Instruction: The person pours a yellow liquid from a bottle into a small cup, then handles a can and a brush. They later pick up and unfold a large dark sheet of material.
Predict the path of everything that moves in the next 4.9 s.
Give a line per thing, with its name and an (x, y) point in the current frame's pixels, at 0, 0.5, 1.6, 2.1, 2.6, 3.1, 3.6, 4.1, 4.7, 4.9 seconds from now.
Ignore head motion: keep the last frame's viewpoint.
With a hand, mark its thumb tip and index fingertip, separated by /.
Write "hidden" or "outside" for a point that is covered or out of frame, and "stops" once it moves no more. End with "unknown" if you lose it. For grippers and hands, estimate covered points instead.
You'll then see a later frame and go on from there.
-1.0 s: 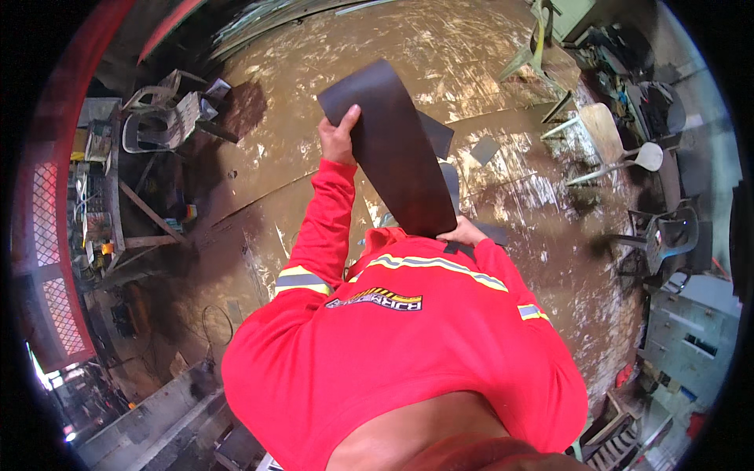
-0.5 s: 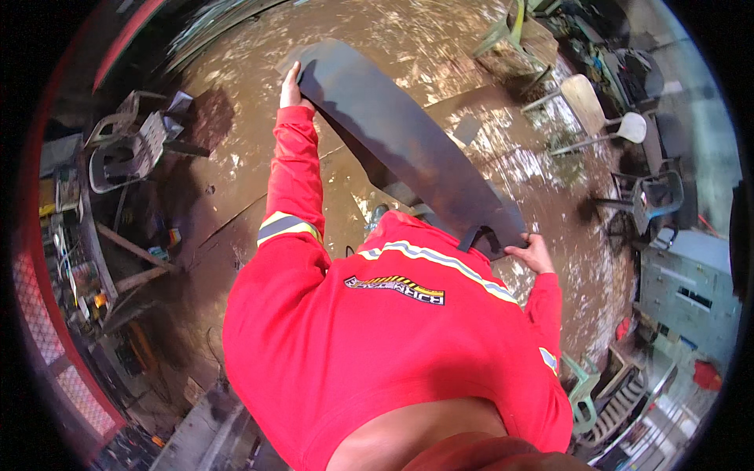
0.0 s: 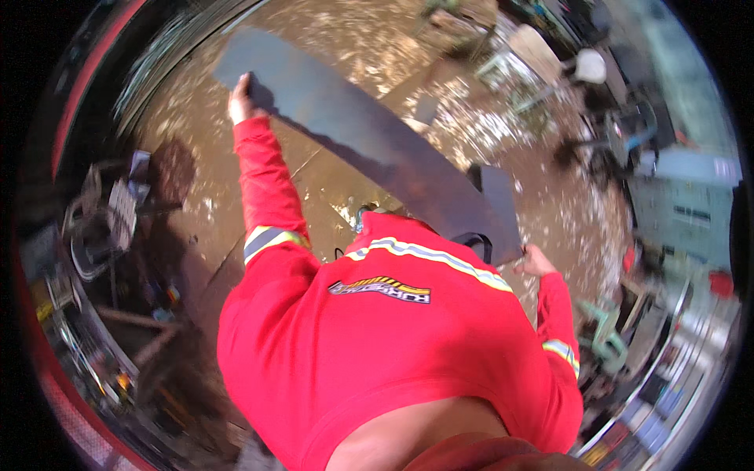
long dark sheet strip: (377, 141) (426, 191) (586, 228) (546, 227) (507, 248) (582, 206) (501, 170) (501, 129) (465, 103) (452, 103)
long dark sheet strip: (402, 177) (425, 165) (414, 81) (444, 170) (440, 163) (399, 127) (461, 174) (473, 136) (443, 121) (422, 103)
left hand: (248, 75)/(250, 76) (201, 82)/(203, 78) (343, 41)/(342, 44) (311, 36)/(302, 39) (335, 72)/(332, 74) (389, 64)/(388, 68) (402, 58)/(400, 63) (434, 67)/(433, 73) (431, 67)/(424, 77) (422, 64)/(413, 75)
right hand: (515, 272)/(519, 251) (508, 293)/(515, 284) (631, 309)/(643, 309) (593, 308)/(601, 309) unknown

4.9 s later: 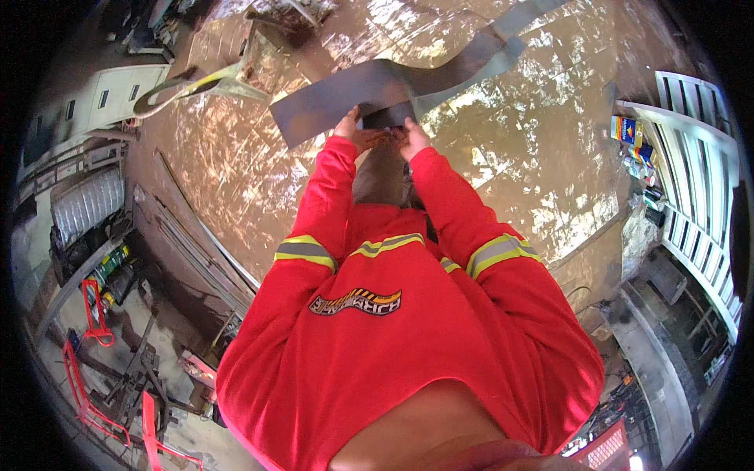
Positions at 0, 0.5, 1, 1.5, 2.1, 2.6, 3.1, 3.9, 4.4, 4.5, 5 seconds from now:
long dark sheet strip: (418, 80) (355, 65) (466, 15) stops
long dark sheet strip: (406, 111) (406, 150) (402, 164) (377, 149) (449, 136) (510, 92) hidden hidden hidden hidden hidden
left hand: (354, 108)/(363, 115) (276, 106)/(293, 99) (310, 192)/(316, 192) (362, 181)/(348, 138) (325, 184)/(322, 165) (316, 246)/(293, 226) (69, 163)/(48, 142) unknown
right hand: (406, 116)/(400, 117) (429, 164)/(423, 163) (443, 178)/(436, 174) (422, 164)/(416, 159) (580, 124)/(564, 97) (611, 63)/(594, 45) unknown

